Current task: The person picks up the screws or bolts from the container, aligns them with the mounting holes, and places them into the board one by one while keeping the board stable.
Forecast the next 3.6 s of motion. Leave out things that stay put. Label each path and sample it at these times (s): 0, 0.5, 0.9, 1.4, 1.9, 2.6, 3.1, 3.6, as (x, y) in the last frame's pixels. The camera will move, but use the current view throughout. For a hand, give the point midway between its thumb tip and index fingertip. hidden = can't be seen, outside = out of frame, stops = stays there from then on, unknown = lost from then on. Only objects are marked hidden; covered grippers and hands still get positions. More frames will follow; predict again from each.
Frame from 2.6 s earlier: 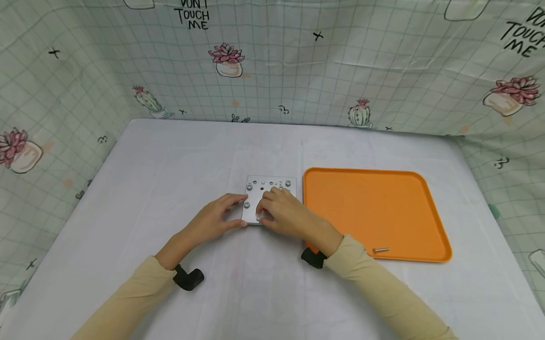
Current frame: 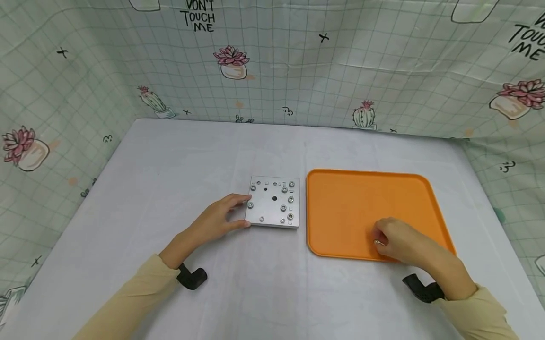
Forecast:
small silver screw: hidden (356, 221) (333, 201) (288, 187) (266, 189) (263, 186) (264, 188) (265, 190)
right hand: (377, 242) (359, 224) (337, 202) (292, 187) (269, 187) (264, 186) (265, 189) (279, 184)

